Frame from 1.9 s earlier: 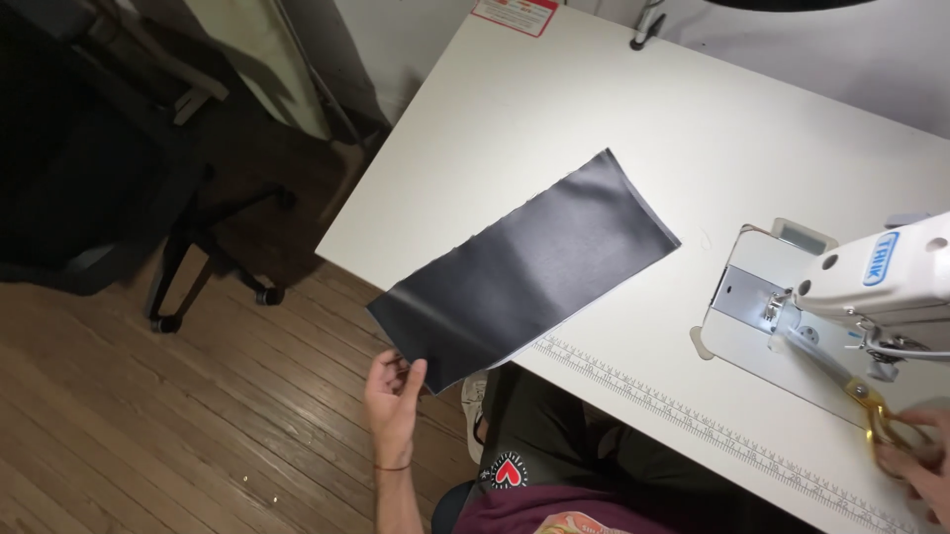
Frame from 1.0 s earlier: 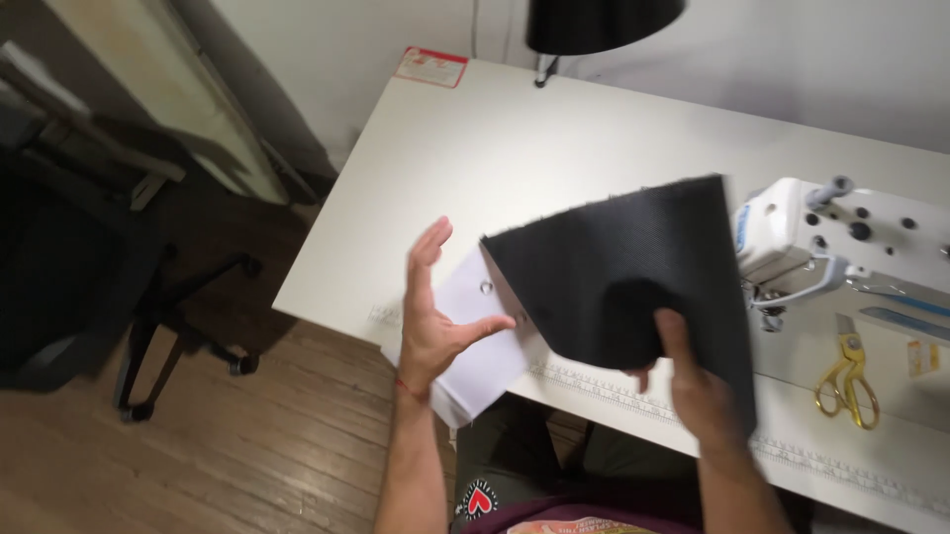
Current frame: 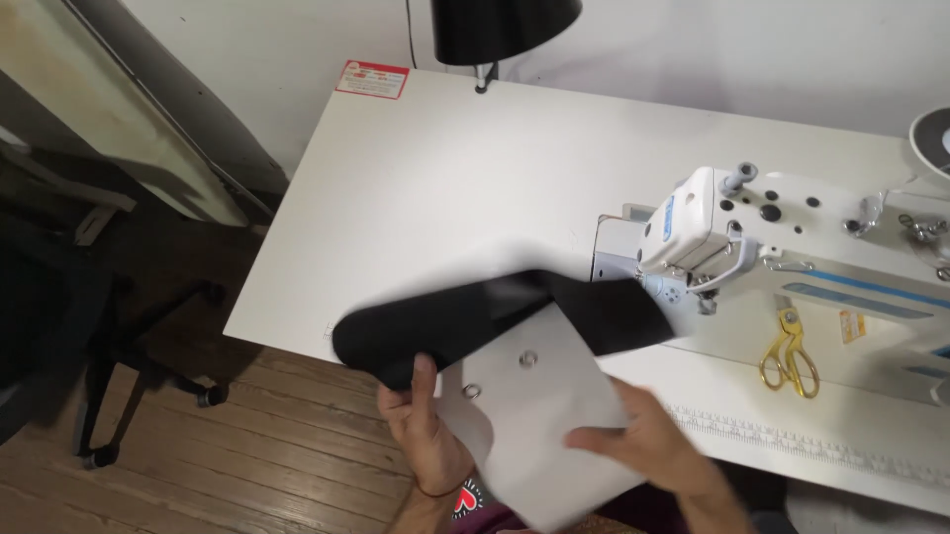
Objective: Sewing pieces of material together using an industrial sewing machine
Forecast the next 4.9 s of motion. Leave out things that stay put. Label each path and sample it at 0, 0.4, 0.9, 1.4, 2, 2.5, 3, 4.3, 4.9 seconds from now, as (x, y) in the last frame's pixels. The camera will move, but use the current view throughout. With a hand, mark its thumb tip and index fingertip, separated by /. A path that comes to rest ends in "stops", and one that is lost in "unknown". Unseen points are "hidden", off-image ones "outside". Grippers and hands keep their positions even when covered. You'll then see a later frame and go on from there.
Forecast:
black and white fabric panel with eyelets: (512, 371) (650, 420) (675, 410) (597, 377) (582, 366) (581, 367) (598, 357) (595, 358) (583, 339)
gold-handled scissors: (788, 350) (788, 350) (788, 350) hidden hidden (619, 185) (592, 188) stops
left hand: (430, 367)/(414, 363) (483, 346)/(458, 326) (548, 381)/(527, 374) (620, 440)/(621, 379) (598, 412)/(646, 383) (605, 412)/(650, 381) (642, 410)/(673, 359) (631, 411)/(652, 326) (624, 367)/(626, 299)
right hand: (575, 447)/(570, 395) (816, 473)/(825, 452) (767, 413)/(778, 390) (741, 360)/(770, 335) (746, 284)/(748, 276) (641, 170)/(636, 141) (703, 341)/(713, 336) (620, 393)/(641, 324) (610, 377)/(629, 314)

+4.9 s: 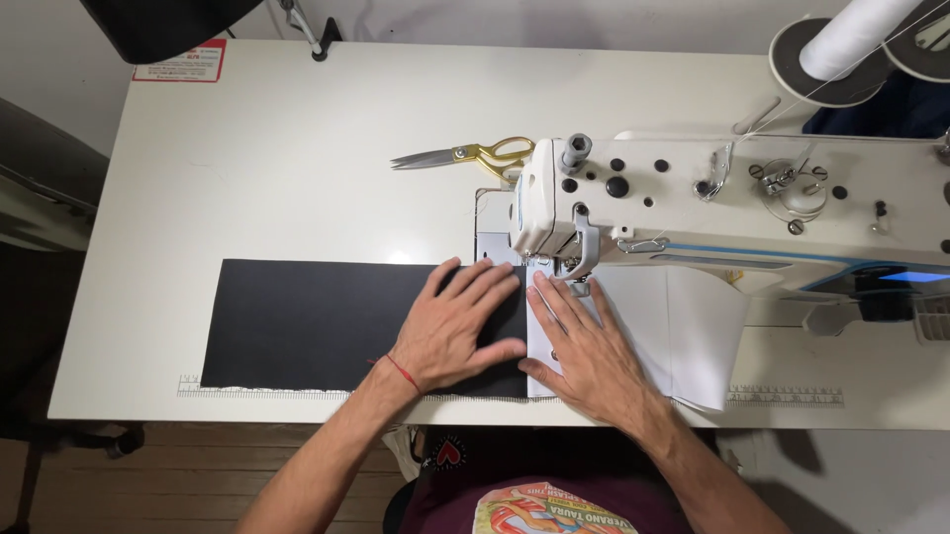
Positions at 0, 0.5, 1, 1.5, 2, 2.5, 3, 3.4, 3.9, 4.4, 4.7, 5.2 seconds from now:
left hand: (527, 353)/(522, 276) (515, 289)/(479, 226) (522, 327)/(510, 240) (520, 324)/(510, 234) (519, 322)/(510, 235) (525, 325)/(523, 269) (542, 344)/(543, 297) stops
right hand: (516, 364)/(527, 292) (514, 361)/(526, 288) (513, 355)/(524, 281) (516, 351)/(529, 279) (517, 349)/(529, 278) (570, 282)/(562, 261) (593, 270)/(587, 279) (594, 264)/(586, 272) (791, 347)/(783, 337) (796, 349)/(829, 325) (780, 336)/(794, 324) (789, 341)/(808, 324)

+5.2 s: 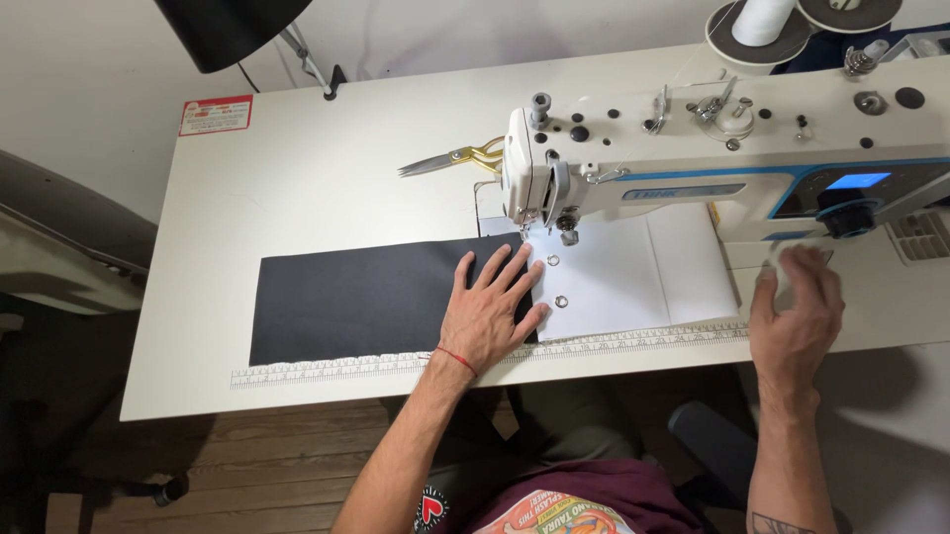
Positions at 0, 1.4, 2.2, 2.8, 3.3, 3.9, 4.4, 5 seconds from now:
black and white fabric panel with eyelets: (497, 289) (494, 279) (492, 267) (490, 257) (491, 254) (490, 249) (489, 240) (485, 234)
left hand: (546, 308)/(540, 263) (528, 294)/(515, 241) (533, 295)/(513, 229) (538, 290)/(511, 225) (537, 296)/(521, 223) (538, 289)/(522, 210) (536, 282)/(528, 210) (526, 277)/(524, 209)
right hand: (772, 273)/(784, 253) (527, 281)/(538, 235) (520, 269)/(537, 231) (540, 281)/(528, 252) (547, 291)/(524, 270) (551, 300)/(528, 275) (548, 293)/(528, 265) (548, 292)/(529, 268)

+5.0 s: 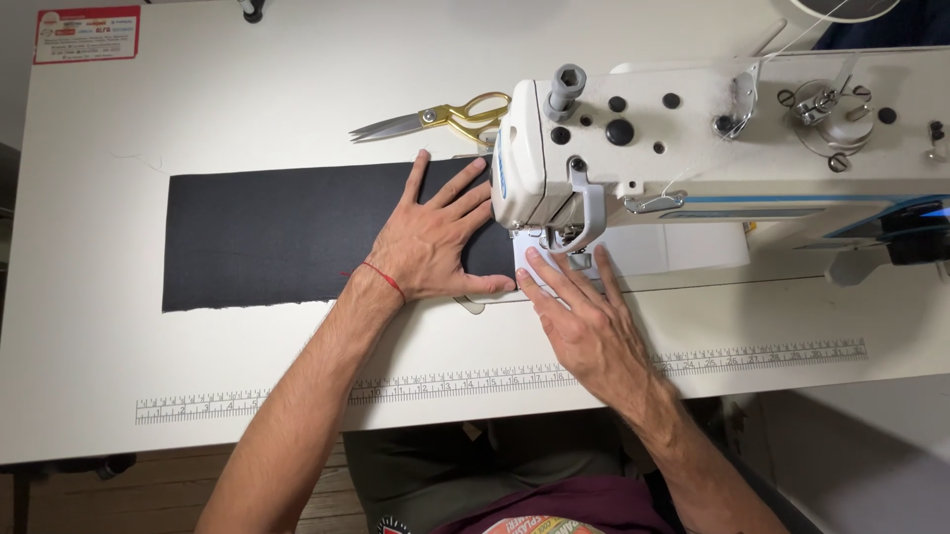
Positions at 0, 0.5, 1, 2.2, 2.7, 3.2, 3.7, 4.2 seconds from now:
black and white fabric panel with eyelets: (463, 225) (462, 219) (456, 214) (455, 216) (461, 215) (456, 241) (450, 238) (450, 251)
left hand: (513, 282)/(513, 193) (512, 272)/(514, 182) (514, 268)/(514, 179) (531, 238)/(521, 241) (505, 260)/(490, 194) (498, 295)/(480, 222) (510, 313)/(485, 227) (501, 317)/(499, 305)
right hand: (539, 304)/(517, 274) (536, 302)/(518, 264) (532, 299)/(516, 258) (526, 303)/(519, 266) (530, 308)/(514, 266) (532, 336)/(513, 293) (531, 334)/(524, 286) (520, 311)/(521, 287)

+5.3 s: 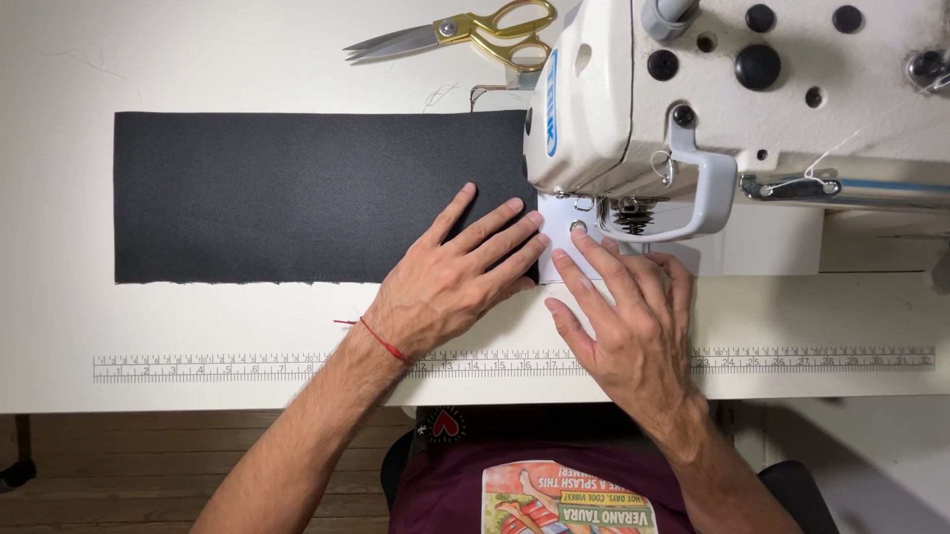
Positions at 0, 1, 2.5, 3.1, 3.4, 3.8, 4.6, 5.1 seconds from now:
left hand: (537, 285)/(547, 243) (519, 271)/(545, 230) (543, 210)/(542, 148) (549, 219)/(552, 148) (553, 237)/(548, 147) stops
right hand: (547, 296)/(558, 253) (552, 299)/(561, 250) (546, 280)/(553, 236) (567, 279)/(564, 276) (570, 284)/(558, 274) stops

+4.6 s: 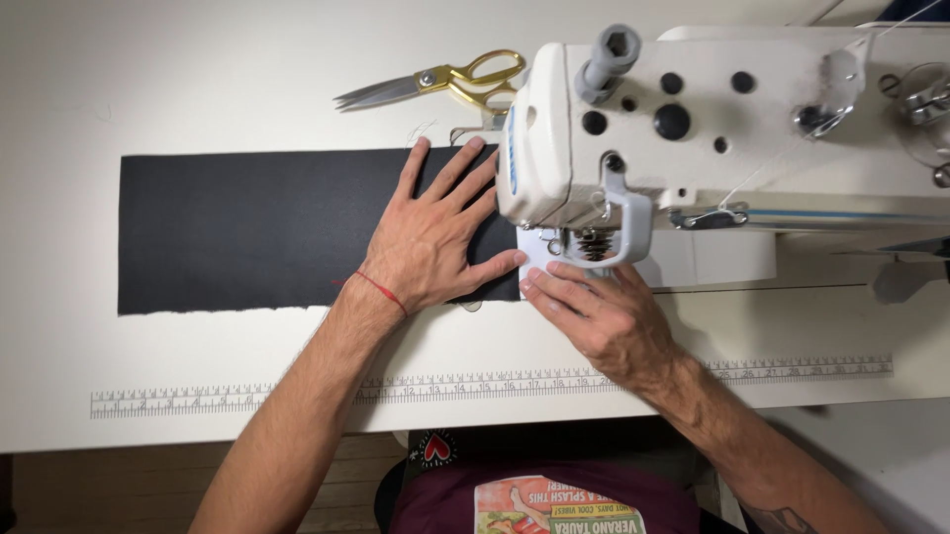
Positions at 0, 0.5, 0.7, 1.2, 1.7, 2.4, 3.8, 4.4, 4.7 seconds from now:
black and white fabric panel with eyelets: (450, 224) (451, 223) (449, 226) (450, 224) (461, 234) (454, 233) (435, 241) (445, 242) (445, 242)
left hand: (526, 255)/(520, 173) (525, 256)/(519, 175) (525, 257)/(519, 175) (512, 235)/(509, 156) outside/(486, 69) outside (511, 303)/(516, 303) (528, 355)/(513, 362) (533, 351)/(513, 321)
right hand: (539, 303)/(525, 290) (546, 304)/(528, 290) (544, 301)/(526, 290) (536, 299)/(522, 291) (539, 314)/(535, 289) (538, 313)/(534, 288) (557, 314)/(551, 284) (547, 323)/(536, 317) (548, 336)/(540, 330)

